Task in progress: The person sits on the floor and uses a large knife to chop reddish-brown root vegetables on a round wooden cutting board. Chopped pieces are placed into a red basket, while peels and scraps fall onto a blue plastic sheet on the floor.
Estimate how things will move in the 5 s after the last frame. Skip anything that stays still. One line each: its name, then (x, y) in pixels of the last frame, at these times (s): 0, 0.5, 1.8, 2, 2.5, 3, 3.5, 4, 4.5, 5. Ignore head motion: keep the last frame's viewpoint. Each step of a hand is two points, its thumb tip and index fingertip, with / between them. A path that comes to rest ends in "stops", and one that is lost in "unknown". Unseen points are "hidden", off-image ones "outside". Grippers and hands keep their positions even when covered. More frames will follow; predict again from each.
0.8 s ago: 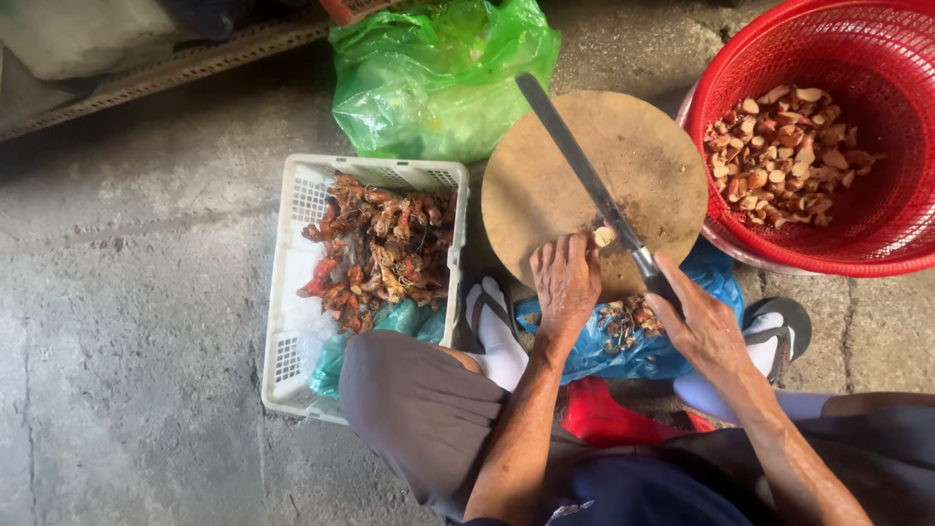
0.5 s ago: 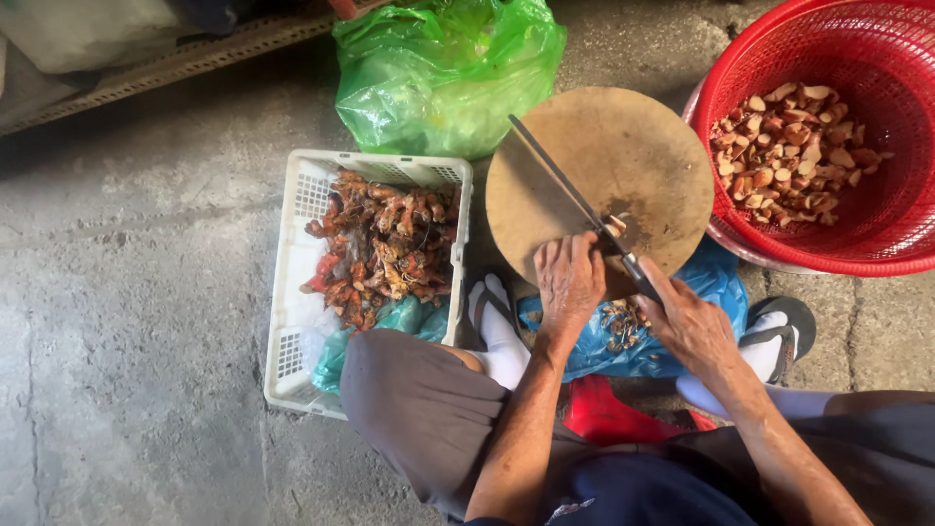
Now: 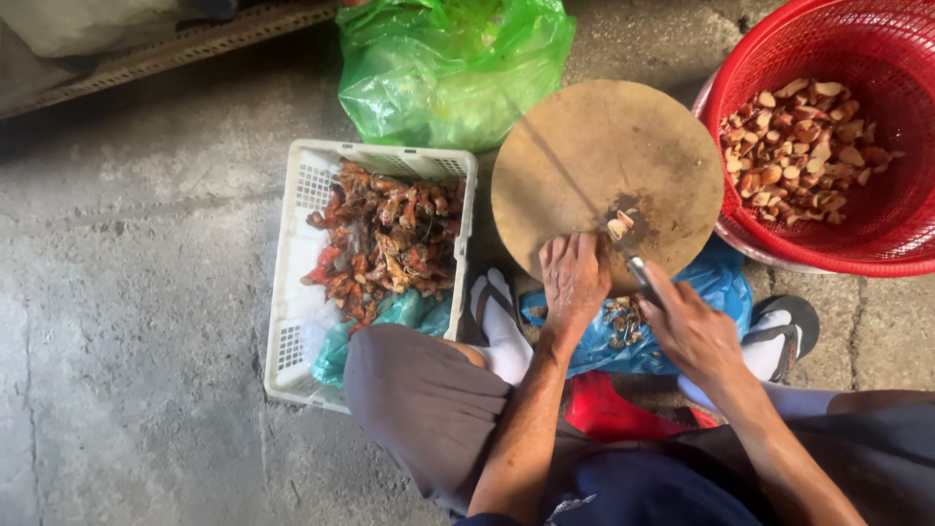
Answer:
large black-handled knife: (596, 216) (593, 188) (604, 233) (647, 231) (652, 211) (644, 214) (656, 229) (668, 220) (689, 228) (643, 189)
knobbly reddish-brown root clump: hidden hidden hidden hidden (388, 266) (385, 288) (501, 229) (586, 225) (592, 222) (582, 232)
left hand: (600, 251)/(598, 238) (598, 246)/(597, 241) (681, 315)/(679, 305) (584, 357)/(590, 345) (389, 275)/(369, 267) (366, 295)/(375, 288) (496, 206)/(519, 199) (618, 239)/(622, 222) (623, 250)/(614, 216) (622, 254)/(610, 233)
right hand: (648, 312)/(656, 264) (651, 303)/(659, 256) (686, 338)/(682, 288) (690, 317)/(702, 283) (687, 306)/(706, 274) (673, 305)/(692, 273) (681, 322)/(698, 279) (690, 310)/(703, 272) (698, 310)/(716, 268) (680, 308)/(699, 259)

